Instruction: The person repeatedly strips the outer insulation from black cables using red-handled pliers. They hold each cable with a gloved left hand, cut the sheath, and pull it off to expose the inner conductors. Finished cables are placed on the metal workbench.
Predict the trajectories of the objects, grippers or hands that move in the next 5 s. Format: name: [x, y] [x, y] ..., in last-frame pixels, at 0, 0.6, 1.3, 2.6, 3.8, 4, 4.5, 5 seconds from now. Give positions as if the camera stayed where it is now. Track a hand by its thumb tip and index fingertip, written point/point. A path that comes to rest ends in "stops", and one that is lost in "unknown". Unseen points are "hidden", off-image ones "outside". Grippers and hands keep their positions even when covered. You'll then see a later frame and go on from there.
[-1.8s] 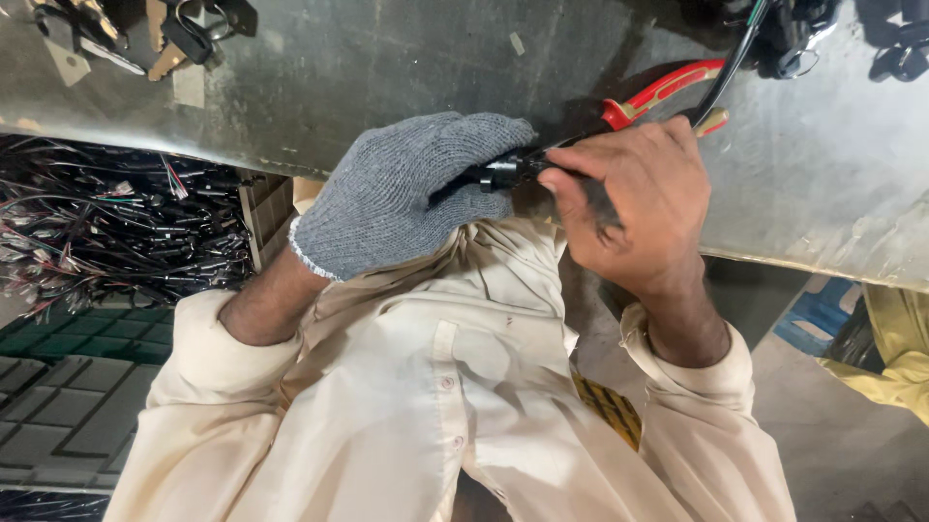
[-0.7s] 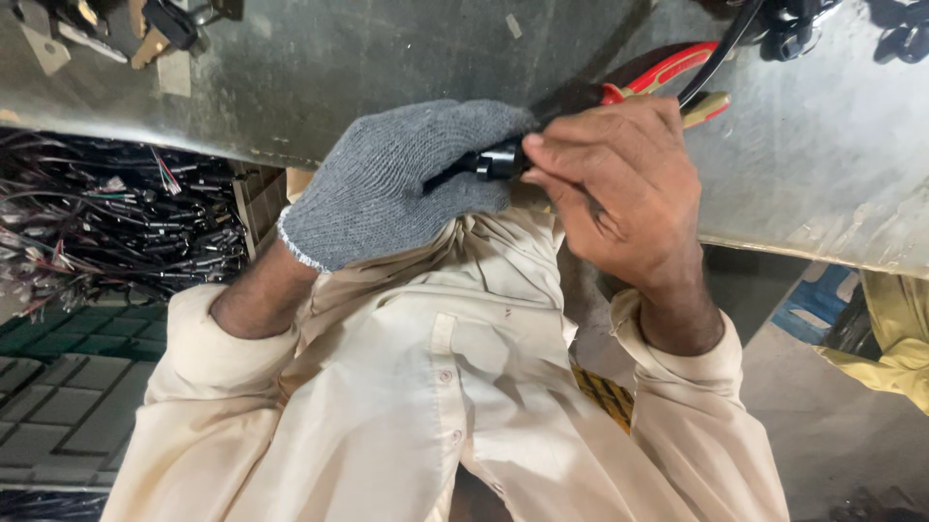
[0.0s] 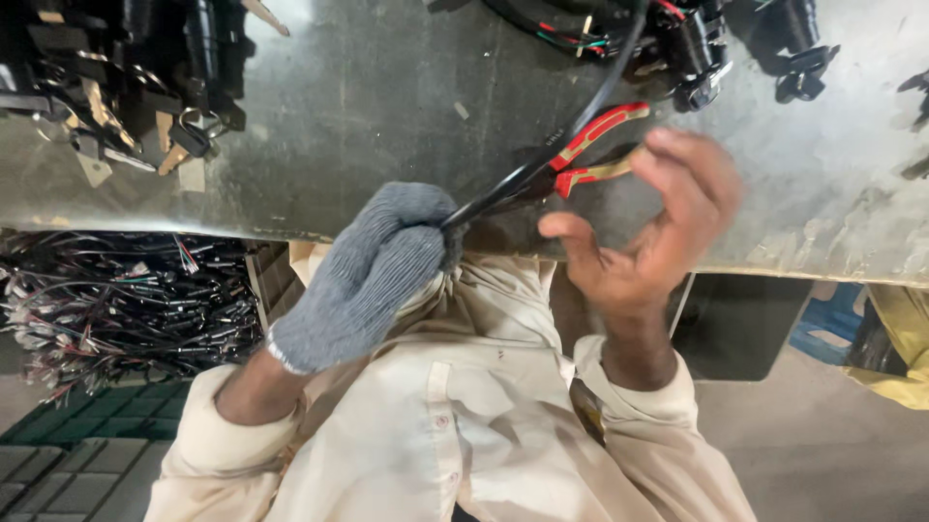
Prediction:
red-handled pliers: [563, 170] [557, 224] [517, 222] [520, 245] [548, 158] stops
black cable with ignition switch: [523, 174] [579, 187] [564, 205] [569, 197] hidden hidden hidden hidden
black cable with ignition switch: hidden hidden hidden hidden hidden [692, 225] [561, 259] [615, 241]
left hand: [436, 243]/[453, 212] [456, 232]/[473, 170] [491, 311]/[480, 191] [499, 303]/[490, 200] [509, 195]/[502, 92] [636, 255]/[651, 191] [483, 245]/[509, 172] [574, 240]/[591, 180]
right hand: [509, 213]/[602, 134] [502, 224]/[506, 196] [481, 233]/[505, 191] [486, 215]/[523, 218] unknown

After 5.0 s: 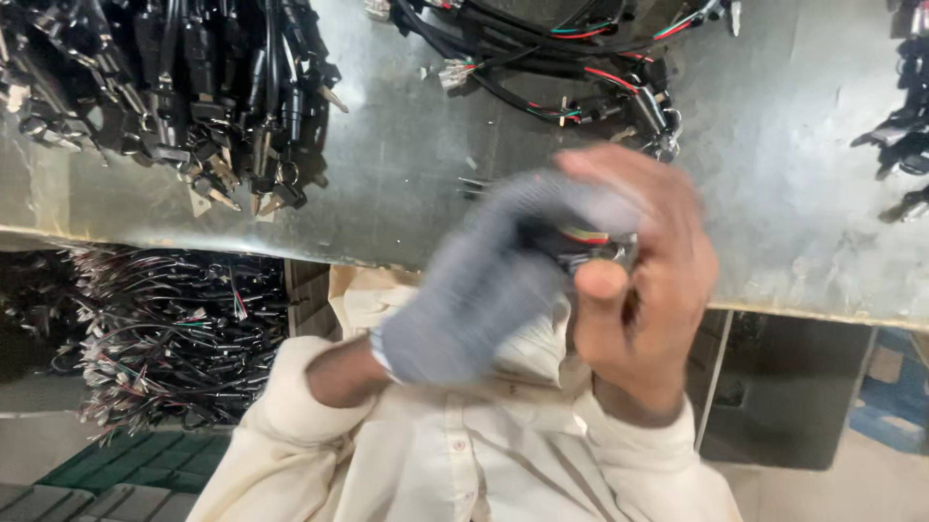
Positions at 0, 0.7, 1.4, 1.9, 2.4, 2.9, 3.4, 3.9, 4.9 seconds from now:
red-handled pliers: [569, 229] [569, 229] [569, 229] [569, 229] [569, 229] [569, 229] [569, 229] [609, 241] [529, 271]
black cable with ignition switch: [581, 246] [581, 155] [411, 244] [400, 222] [413, 186] [430, 193] [446, 138] [553, 184] [539, 200]
left hand: [554, 252]/[566, 209] [498, 234]/[516, 257] [495, 269]/[469, 198] [489, 262]/[471, 196] [504, 276]/[521, 225] [495, 279]/[499, 271] [451, 225]/[463, 178] [475, 271]/[501, 240] [506, 301]/[484, 214]
right hand: [593, 271]/[579, 247] [711, 152]/[713, 89] [526, 270]/[521, 238] [521, 264]/[514, 237] [513, 263]/[495, 259] [505, 293]/[488, 272] [495, 291]/[536, 203] [575, 256]/[573, 212] [506, 270]/[515, 244]

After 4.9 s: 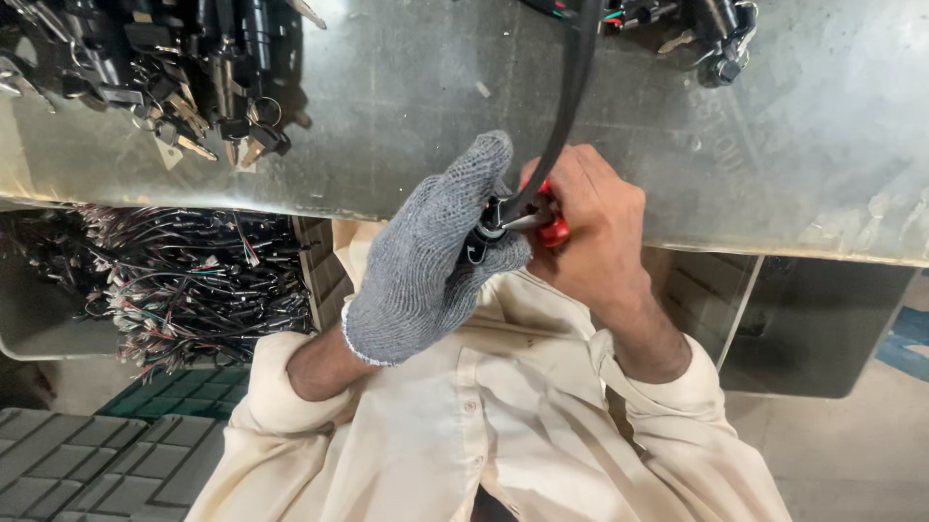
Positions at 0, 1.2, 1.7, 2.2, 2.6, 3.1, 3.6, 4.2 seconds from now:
red-handled pliers: [549, 218] [550, 190] [577, 110] stops
black cable with ignition switch: [563, 128] [594, 143] hidden hidden hidden hidden hidden hidden
black cable with ignition switch: hidden hidden hidden outside outside [785, 226] [458, 92] [729, 340]
left hand: [522, 252]/[494, 148] [506, 255]/[497, 140] [401, 61]/outside [570, 170]/[576, 80] [656, 218]/[649, 100] [555, 182]/[545, 81] [476, 139]/[492, 68] [661, 372]/[677, 348]
right hand: [521, 213]/[533, 182] [507, 176]/[532, 151] outside outside outside [675, 267]/[668, 222] [569, 190]/[595, 128] outside

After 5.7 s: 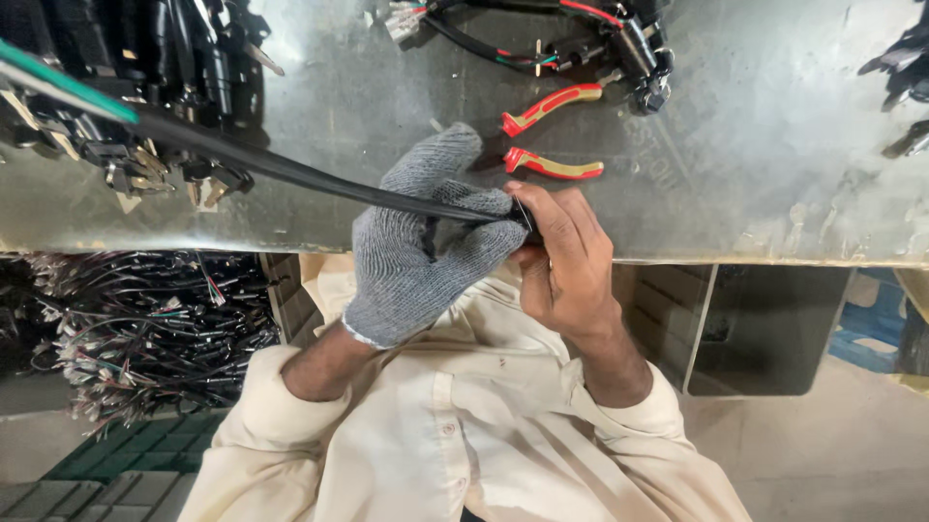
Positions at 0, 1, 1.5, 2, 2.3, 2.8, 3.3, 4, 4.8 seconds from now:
red-handled pliers: [514, 142] [514, 142] [514, 142] [523, 143] [610, 176] [535, 206] [529, 213] [538, 240] [511, 176]
black cable with ignition switch: [356, 191] [437, 182] [499, 109] [486, 78] [587, 98] [582, 169] [570, 135] [575, 139] [511, 119]
left hand: [512, 229]/[463, 134] [508, 314]/[534, 265] [501, 220]/[520, 174] [433, 190]/[451, 153] [463, 208]/[502, 184] [458, 239]/[465, 163] [498, 256]/[467, 148] [501, 264]/[485, 168] [449, 200]/[422, 130]
right hand: [522, 236]/[521, 184] [531, 291]/[489, 254] [523, 240]/[518, 187] [502, 174]/[547, 119] [553, 193]/[559, 169] [511, 199]/[533, 186] [513, 215]/[513, 183] [506, 252]/[536, 225] [492, 197]/[518, 155]

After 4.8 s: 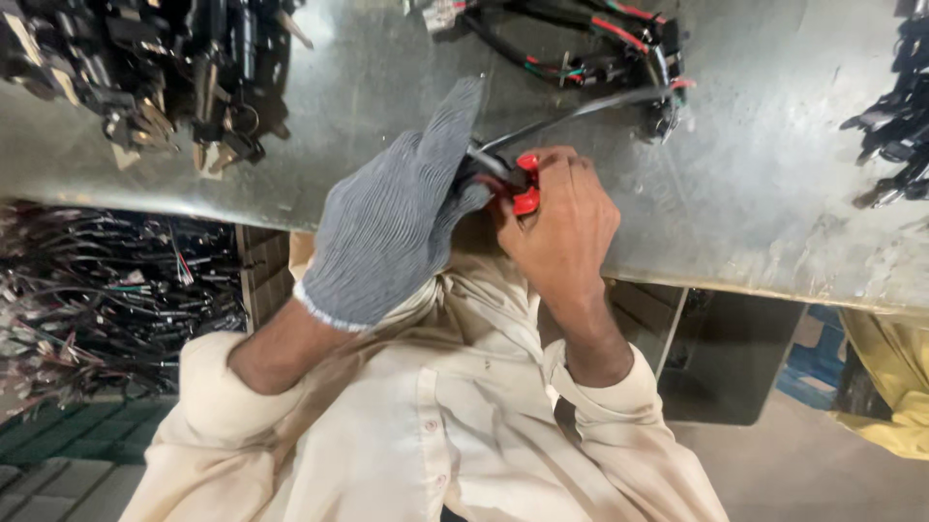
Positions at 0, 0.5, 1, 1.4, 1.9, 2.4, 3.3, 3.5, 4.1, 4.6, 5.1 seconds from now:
red-handled pliers: [523, 183] [543, 156] stops
black cable with ignition switch: hidden hidden hidden [607, 191] [430, 245] [616, 343] [373, 188] [369, 196] [369, 193] [362, 171] [376, 250]
left hand: [464, 197]/[449, 124] [315, 259]/[307, 206] [461, 213]/[466, 129] [513, 249]/[533, 230] [409, 189]/[442, 153] [544, 345]/[547, 300] [506, 221]/[501, 189] [497, 245]/[490, 185] [495, 248]/[460, 140] [490, 246]/[483, 179] [487, 317]/[510, 284]

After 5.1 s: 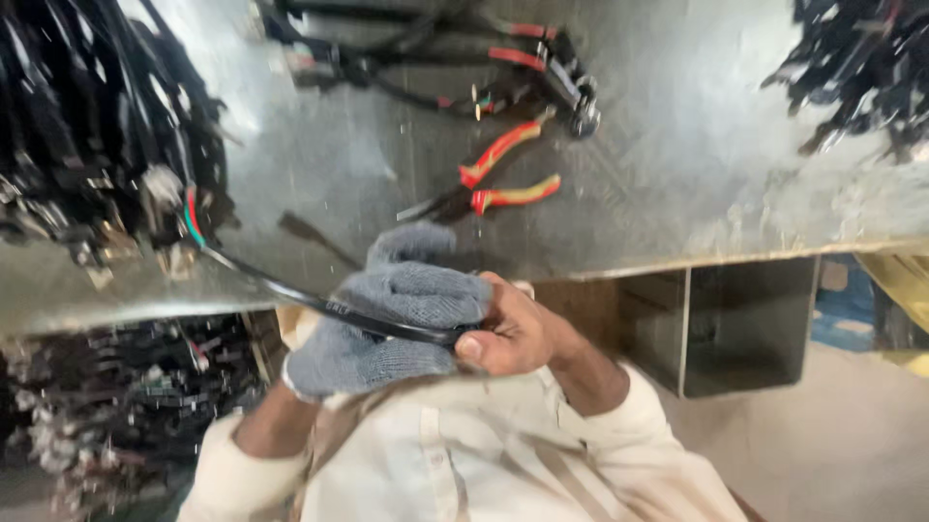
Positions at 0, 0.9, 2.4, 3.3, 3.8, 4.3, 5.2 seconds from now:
red-handled pliers: [475, 188] [485, 189] [495, 264] [498, 273] [481, 174] stops
black cable with ignition switch: [341, 312] [409, 127] [494, 183] [521, 224] [5, 163] hidden hidden
black cable with ignition switch: hidden hidden hidden hidden hidden [512, 91] [381, 227]
left hand: [456, 354]/[471, 316] [412, 251]/[421, 218] [451, 295]/[426, 230] [468, 325]/[462, 233] [130, 191]/[44, 129] [440, 213]/[373, 131] [397, 261]/[399, 238]
right hand: [458, 331]/[419, 292] [476, 223]/[502, 162] [471, 259]/[499, 243] [464, 277]/[469, 247] [468, 130]/[480, 81] outside/[497, 2] [428, 272]/[422, 246]

